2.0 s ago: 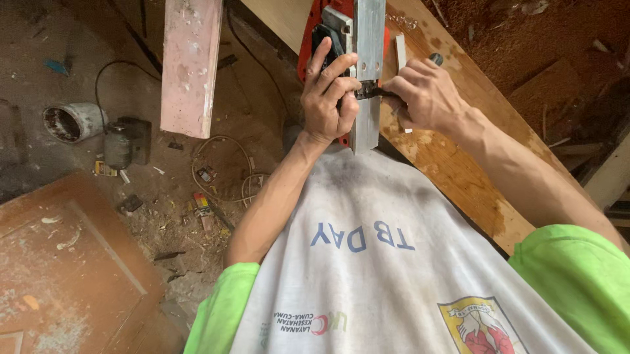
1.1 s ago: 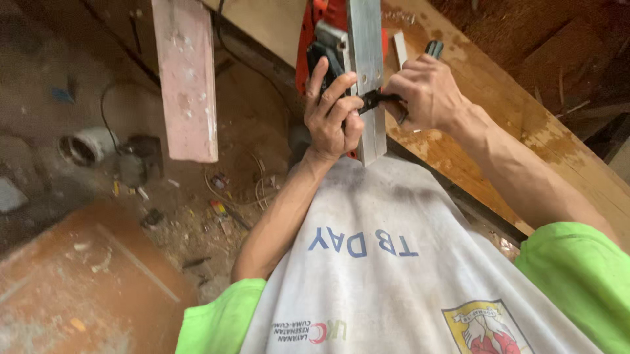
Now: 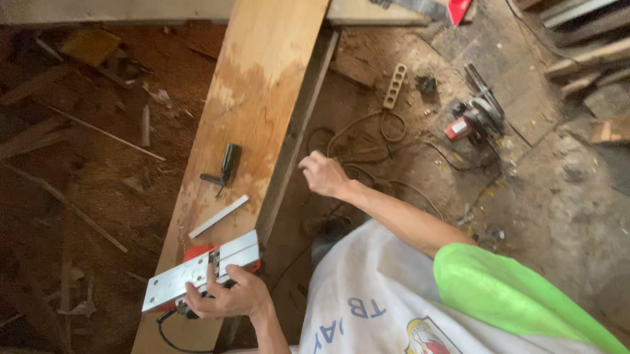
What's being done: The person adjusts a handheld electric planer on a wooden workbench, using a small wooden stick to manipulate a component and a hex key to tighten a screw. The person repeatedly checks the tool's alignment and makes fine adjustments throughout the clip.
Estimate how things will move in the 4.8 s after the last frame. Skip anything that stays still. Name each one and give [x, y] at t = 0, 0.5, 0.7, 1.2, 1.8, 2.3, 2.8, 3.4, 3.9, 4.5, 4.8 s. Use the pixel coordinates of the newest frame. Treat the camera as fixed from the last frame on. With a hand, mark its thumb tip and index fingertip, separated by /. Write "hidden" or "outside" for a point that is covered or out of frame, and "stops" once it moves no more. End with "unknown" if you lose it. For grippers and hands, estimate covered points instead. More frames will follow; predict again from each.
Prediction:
red electric planer: [204, 273] [177, 257] [177, 257] [177, 257] [263, 202] [265, 210] [269, 214] [266, 218] stops
metal blade clamp plate: [380, 3] [380, 3] [406, 44] [354, 159] [281, 186] [276, 201] [281, 199] [283, 238] [283, 236] [283, 222] [284, 238]
left hand: [228, 264]/[214, 266] [386, 175]/[389, 167] [388, 176]/[389, 168] [334, 163]/[318, 159] [288, 217]/[263, 231] [281, 226]/[249, 245] [283, 234]/[252, 255] [280, 237]/[252, 259] stops
right hand: [308, 165]/[305, 164] [394, 64]/[406, 40] [396, 66]/[400, 58] [353, 140]/[347, 137] [291, 176]/[287, 176] [281, 185]/[280, 186] [274, 180]/[283, 185] [290, 206]/[282, 218] [295, 199]/[281, 218] [282, 196]/[276, 200] [292, 208]/[281, 220]

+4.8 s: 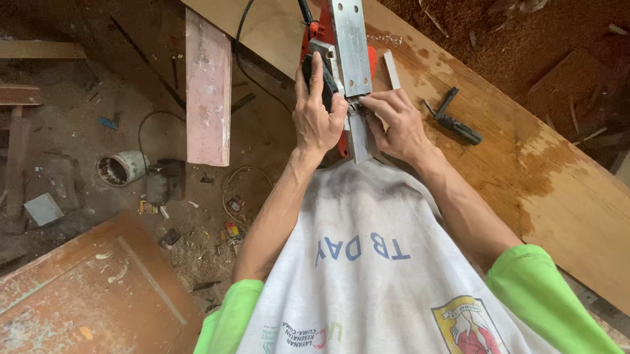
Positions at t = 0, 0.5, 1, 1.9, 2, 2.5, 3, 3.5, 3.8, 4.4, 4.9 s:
metal blade clamp plate: [357, 104] [426, 84] [380, 91] [373, 98] [368, 96] [367, 97] [362, 96] [350, 102] [350, 102] [349, 103] [354, 106]
right hand: [371, 116]/[364, 101] [422, 93]/[419, 84] [369, 102]/[376, 96] [353, 104]/[364, 98] [351, 104]/[363, 99] [356, 103]/[363, 93] [353, 103]/[363, 95] [365, 106]/[361, 98] [364, 116]/[356, 100] [363, 116]/[353, 99] [367, 108]/[361, 101]

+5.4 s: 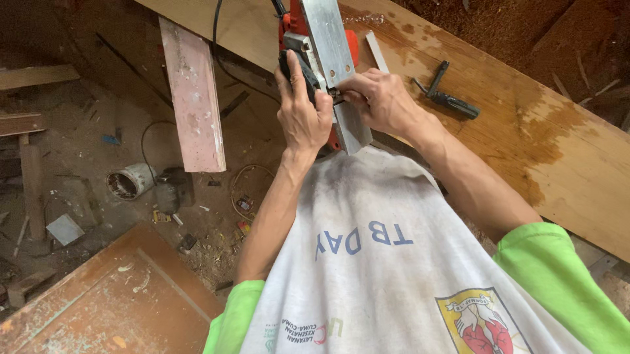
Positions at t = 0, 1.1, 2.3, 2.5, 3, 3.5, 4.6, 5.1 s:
red electric planer: [323, 66] [319, 67] [323, 61] [322, 62] [337, 48] [316, 41] hidden hidden
metal blade clamp plate: [338, 95] [334, 90] [339, 92] [341, 92] [343, 79] hidden hidden hidden
left hand: [319, 92]/[287, 53] [320, 90]/[284, 53] [319, 92]/[288, 48] [323, 92]/[291, 48] [338, 84]/[303, 33] [327, 69]/[284, 18] [324, 251]/[320, 240] [380, 272]/[378, 266]
right hand: [350, 97]/[341, 89] [340, 91]/[342, 88] [351, 88]/[353, 83] [353, 84]/[356, 83] [359, 78]/[360, 78] [341, 64]/[346, 59] [352, 275]/[352, 273] [404, 240]/[411, 238]

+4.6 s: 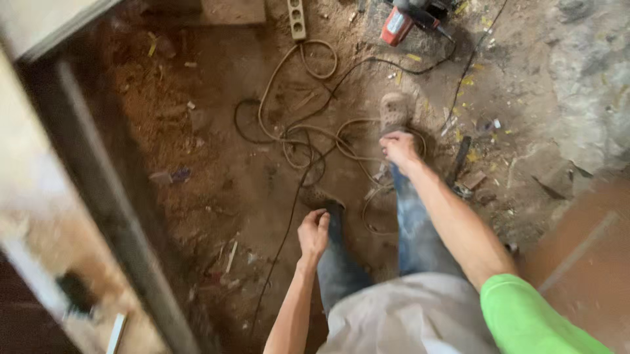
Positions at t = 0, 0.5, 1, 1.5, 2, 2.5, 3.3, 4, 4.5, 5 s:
red electric planer: hidden hidden hidden [104, 281] [122, 216] [120, 221] [122, 219] stops
black T-handle socket wrench: [75, 293] [75, 293] [75, 293] [75, 293] [75, 293] [75, 293] [75, 293] [75, 293] [53, 252] [51, 257]
metal blade clamp plate: hidden hidden hidden hidden [108, 220] [118, 224] [117, 224] [99, 235] [111, 232] [110, 229]
small screw: hidden hidden hidden hidden [123, 183] [128, 204] [131, 210] hidden hidden hidden
left hand: [323, 215]/[320, 211] [367, 119]/[364, 116] [354, 161]/[353, 159] [293, 194]/[293, 188] [121, 236]/[100, 258] [127, 233]/[96, 256] [131, 229]/[104, 246] [128, 226]/[100, 239] [128, 212]/[111, 215] [127, 209]/[112, 211]
right hand: [380, 143]/[379, 141] [354, 48]/[351, 37] [347, 64]/[347, 74] [289, 165]/[288, 169] [123, 180]/[115, 174] [127, 198]/[121, 201] [129, 208]/[120, 197] [112, 165]/[97, 155] [85, 183]/[82, 185] [84, 199]/[81, 201]

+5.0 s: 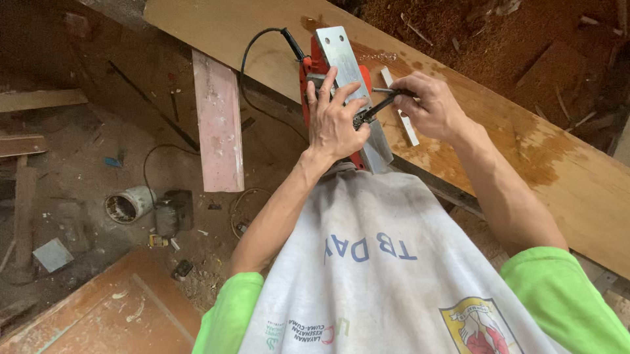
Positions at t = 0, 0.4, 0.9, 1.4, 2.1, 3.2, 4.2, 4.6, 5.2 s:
black T-handle socket wrench: [390, 98] [385, 121] [393, 88] [375, 109] [381, 124] [385, 116] [398, 115] [403, 114] [397, 115]
left hand: [361, 124]/[365, 105] [369, 121]/[367, 108] [371, 121]/[370, 113] [366, 121]/[368, 114] [368, 126]/[364, 120] [353, 115]/[369, 104] [347, 119]/[366, 112] stops
right hand: [396, 99]/[392, 88] [389, 91]/[384, 95] [400, 96]/[404, 105] [400, 98]/[396, 90] [396, 96]/[405, 98] [382, 117]/[378, 102] [384, 109]/[390, 96] [393, 101]/[398, 86] [385, 102]/[389, 90]

